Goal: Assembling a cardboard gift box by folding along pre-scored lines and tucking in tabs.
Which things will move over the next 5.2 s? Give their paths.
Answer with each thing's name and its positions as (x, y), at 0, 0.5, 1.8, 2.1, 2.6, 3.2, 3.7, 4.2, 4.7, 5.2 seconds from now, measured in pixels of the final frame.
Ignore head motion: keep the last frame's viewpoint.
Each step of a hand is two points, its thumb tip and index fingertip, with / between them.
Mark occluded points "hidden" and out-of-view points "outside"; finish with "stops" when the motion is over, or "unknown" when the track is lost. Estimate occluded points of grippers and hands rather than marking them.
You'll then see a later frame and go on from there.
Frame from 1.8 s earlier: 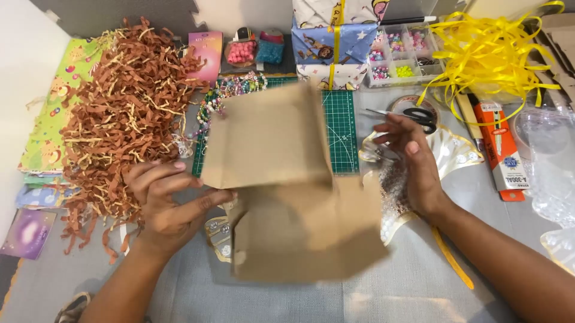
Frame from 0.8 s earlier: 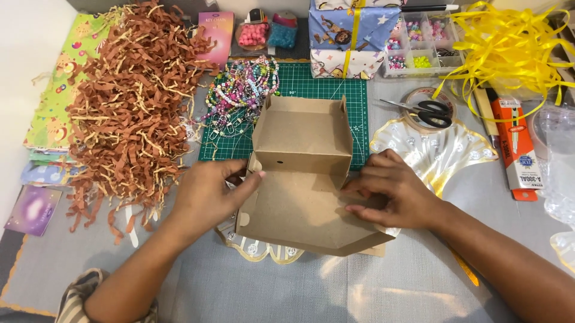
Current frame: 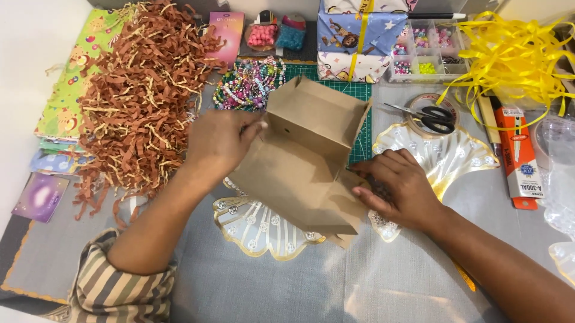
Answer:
brown cardboard box: (304, 161) (300, 158) (285, 149) (286, 149) (286, 150) (288, 154) (281, 165) (285, 179) (287, 178) (290, 178)
left hand: (257, 125)/(261, 121) (311, 226)/(304, 225) (274, 201)/(286, 189) (276, 200)/(286, 191) (282, 190)/(280, 173) (286, 207)/(291, 201) (216, 154)/(212, 151) (219, 170)/(209, 163) (220, 168)/(210, 167) (218, 167)/(217, 165)
right hand: (350, 188)/(353, 171) (353, 185)/(350, 168) (334, 210)/(334, 188) (335, 211)/(333, 190) (338, 212)/(333, 187) (337, 210)/(340, 198) (341, 196)/(343, 191) (246, 141)/(239, 130) (250, 137)/(262, 143) (238, 144)/(245, 145)

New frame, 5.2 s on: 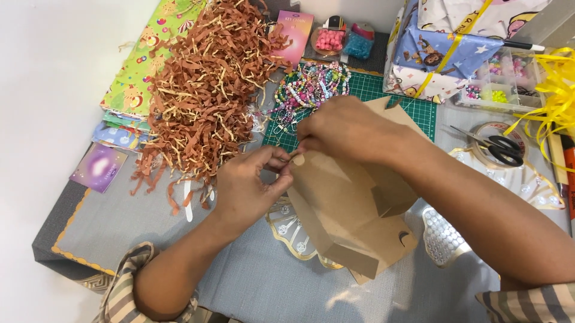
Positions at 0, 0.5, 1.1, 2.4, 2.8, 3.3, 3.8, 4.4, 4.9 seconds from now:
brown cardboard box: (355, 187) (358, 190) (358, 220) (352, 202) (350, 205) (371, 210) (378, 204) (373, 193) (357, 203)
left hand: (287, 165)/(287, 163) (284, 169)/(290, 170) (299, 178)/(278, 180) (296, 180)/(261, 191) (303, 163)/(296, 166) (302, 179)/(305, 174) (311, 195)/(309, 172) (308, 186)/(293, 155) (278, 156)/(284, 146)
right hand: (304, 145)/(309, 146) (309, 138)/(308, 141) (334, 152)/(333, 153) (410, 151)/(447, 159) (399, 155)/(431, 165) (421, 148)/(438, 154) (437, 142)/(464, 157) (435, 138)/(458, 148) (403, 161)/(425, 171)

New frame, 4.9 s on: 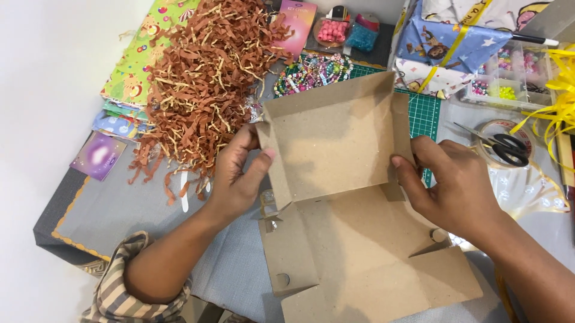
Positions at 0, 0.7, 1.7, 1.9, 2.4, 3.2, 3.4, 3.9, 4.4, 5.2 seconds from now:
brown cardboard box: (350, 199) (348, 213) (363, 222) (363, 221) (360, 223) (367, 191) (368, 194) (376, 205) (370, 212) (368, 224)
left hand: (270, 150)/(278, 139) (262, 151)/(275, 156) (283, 152)/(293, 142) (281, 155)/(290, 142) (279, 152)/(277, 128) (323, 81)/(330, 81) (346, 87)/(338, 86) (353, 103)/(342, 105) (365, 103)/(367, 98) (377, 127)/(372, 125)
right hand: (400, 158)/(422, 169) (413, 161)/(433, 177) (404, 160)/(397, 164) (399, 154)/(424, 160) (393, 100)/(392, 97) (447, 109)/(436, 108) (452, 109)/(433, 107) (426, 115)/(424, 124) (411, 123)/(413, 120) (399, 126)/(398, 126)

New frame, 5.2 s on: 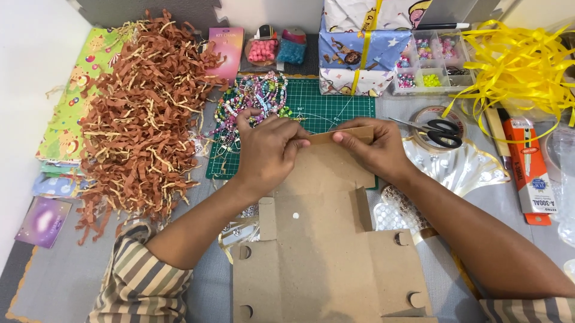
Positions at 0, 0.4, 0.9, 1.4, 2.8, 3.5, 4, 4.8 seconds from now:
brown cardboard box: (322, 235) (325, 225) (324, 230) (325, 229) (318, 207) (319, 193) (337, 206) (326, 215)
left hand: (312, 138)/(307, 137) (285, 127)/(281, 127) (304, 135)/(300, 125) (298, 132)/(291, 129) (272, 121)/(265, 123) (251, 115)/(261, 106) (276, 131)/(294, 122) (261, 114)/(286, 130)
right hand: (331, 133)/(332, 133) (345, 117)/(345, 116) (336, 132)/(348, 125) (336, 133)/(344, 136) (353, 127)/(356, 128) (372, 105)/(349, 112) (354, 127)/(352, 126) (338, 134)/(334, 129)

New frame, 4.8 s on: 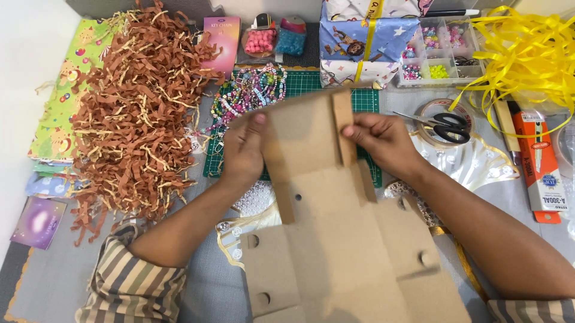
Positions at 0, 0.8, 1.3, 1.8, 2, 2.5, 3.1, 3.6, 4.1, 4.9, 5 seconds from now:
brown cardboard box: (328, 214) (323, 178) (321, 164) (318, 166) (319, 165) (318, 164) (310, 162) (306, 157) stops
left hand: (259, 110)/(285, 126) (272, 127)/(286, 131) (283, 131)/(283, 140) (291, 164)/(293, 164) (292, 160)/(290, 163) (282, 166)/(277, 168) (281, 161)/(284, 150) (232, 112)/(271, 130) (258, 175)/(270, 145) (281, 170)/(275, 160) (279, 168)/(274, 158)
right hand: (340, 129)/(335, 123) (369, 107)/(372, 119) (369, 135)/(349, 130) (353, 137)/(357, 143) (354, 158)/(348, 148) (347, 162)/(349, 158) (388, 175)/(361, 160) (356, 168)/(351, 155) (351, 164)/(350, 154) (336, 174)/(336, 177) (335, 169)/(336, 173)

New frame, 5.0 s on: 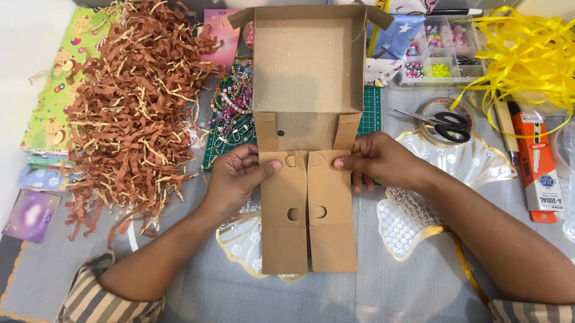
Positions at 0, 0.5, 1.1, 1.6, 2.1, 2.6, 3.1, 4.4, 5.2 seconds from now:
brown cardboard box: (306, 150) (305, 151) (304, 153) (305, 143) (309, 145) (309, 129) (315, 118) (313, 97) (302, 106)
left hand: (281, 164)/(276, 154) (266, 155)/(267, 163) (264, 160)/(267, 166) (293, 184)/(289, 174) (296, 183)/(293, 180) (293, 186)/(288, 196) (293, 200)/(294, 192) (295, 204)/(297, 204) (303, 213)/(302, 203)
right hand: (336, 166)/(338, 170) (336, 169)/(343, 175) (334, 157)/(345, 176) (338, 143)/(342, 161) (352, 177)/(356, 187) (343, 190)/(352, 203) (339, 199)/(350, 207) (346, 190)/(349, 204) (349, 190)/(346, 201)

